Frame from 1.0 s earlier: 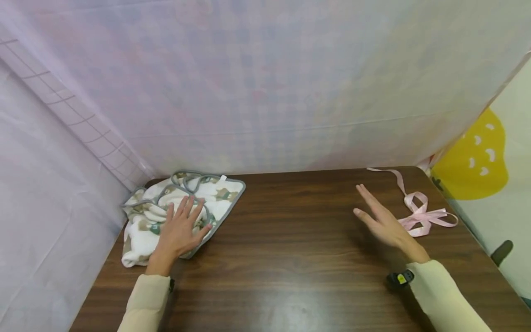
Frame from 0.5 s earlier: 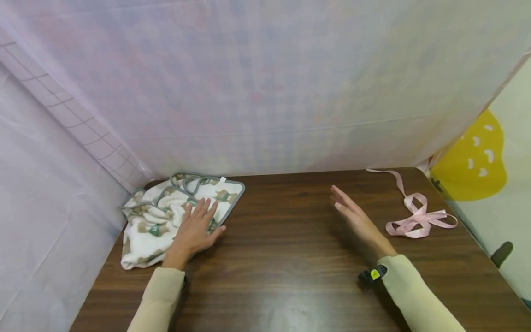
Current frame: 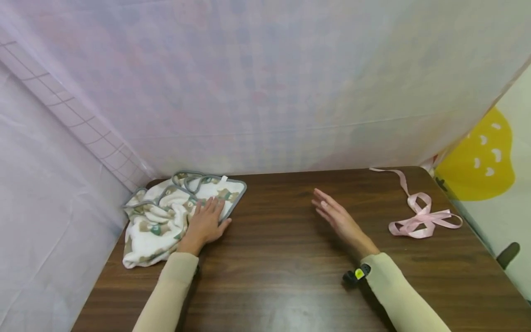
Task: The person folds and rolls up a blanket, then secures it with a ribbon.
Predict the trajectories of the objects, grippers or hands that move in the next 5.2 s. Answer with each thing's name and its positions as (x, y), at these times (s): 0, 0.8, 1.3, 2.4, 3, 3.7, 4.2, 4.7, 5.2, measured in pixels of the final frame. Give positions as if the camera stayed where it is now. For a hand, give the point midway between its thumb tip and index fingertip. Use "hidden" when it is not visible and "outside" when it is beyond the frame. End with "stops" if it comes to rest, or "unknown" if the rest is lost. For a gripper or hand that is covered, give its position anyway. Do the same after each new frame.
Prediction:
white bear-print blanket with grey trim: (176, 215) (177, 215) (179, 215) (195, 218) (207, 222) (205, 221) (204, 221) (206, 219) (227, 218)
left hand: (236, 207) (239, 206) (241, 204) (262, 212) (275, 220) (277, 217) (251, 213) (234, 205) (194, 190)

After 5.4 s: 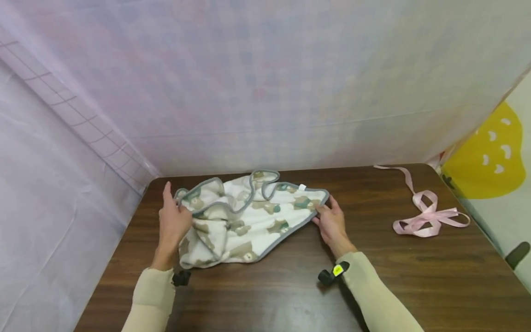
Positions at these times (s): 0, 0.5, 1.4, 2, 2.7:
white bear-print blanket with grey trim: (243, 219) (250, 222) (261, 226) stops
left hand: (184, 193) (157, 203) (156, 205) (179, 215) (176, 209)
right hand: (329, 198) (356, 203) (386, 205) (320, 193) (315, 185)

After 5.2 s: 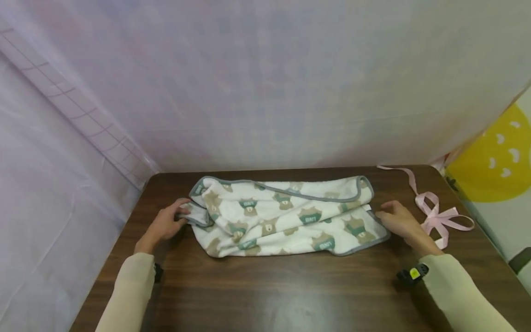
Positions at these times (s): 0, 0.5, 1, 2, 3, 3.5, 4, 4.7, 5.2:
white bear-print blanket with grey trim: (285, 218) (284, 218) (283, 220) (280, 227) (280, 236) stops
left hand: (198, 209) (194, 202) (176, 195) (161, 219) (158, 220) (177, 204) (187, 200) (185, 202) (170, 198)
right hand: (384, 208) (378, 204) (393, 206) (400, 226) (406, 234) (384, 203) (353, 193) (353, 197) (367, 175)

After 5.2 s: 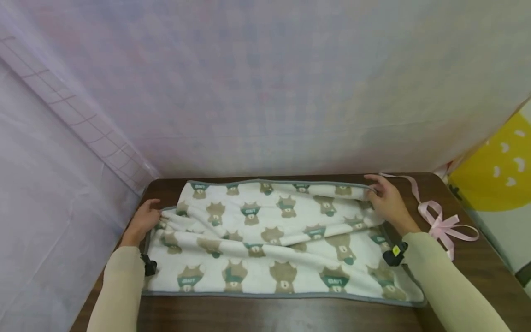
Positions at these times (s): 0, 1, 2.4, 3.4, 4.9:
left hand: (171, 205) (177, 200) (177, 201) (165, 228) (154, 245)
right hand: (369, 183) (382, 185) (389, 189) (402, 236) (424, 278)

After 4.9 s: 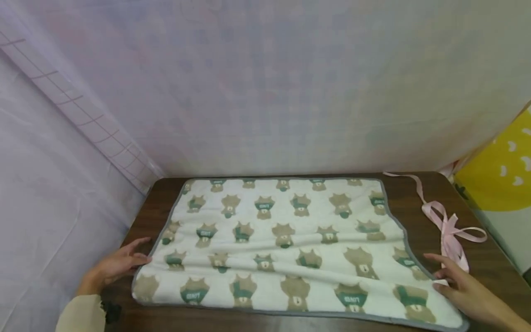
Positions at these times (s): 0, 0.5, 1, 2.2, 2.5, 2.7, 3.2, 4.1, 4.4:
left hand: (161, 247) (160, 251) (162, 233) (180, 205) (180, 199) (180, 197) (178, 191) (172, 221) (169, 237)
right hand: (429, 266) (431, 274) (424, 257) (387, 186) (386, 182) (386, 179) (388, 169) (396, 218) (404, 246)

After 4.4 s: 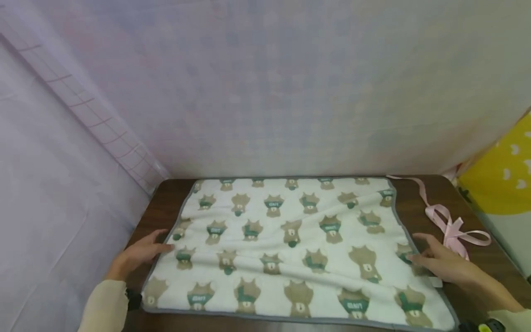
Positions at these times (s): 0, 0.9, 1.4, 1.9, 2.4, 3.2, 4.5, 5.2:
left hand: (181, 235) (167, 264) (161, 265) (179, 245) (253, 262) (268, 252) (270, 265) (319, 290)
right hand: (415, 242) (434, 279) (434, 287) unknown

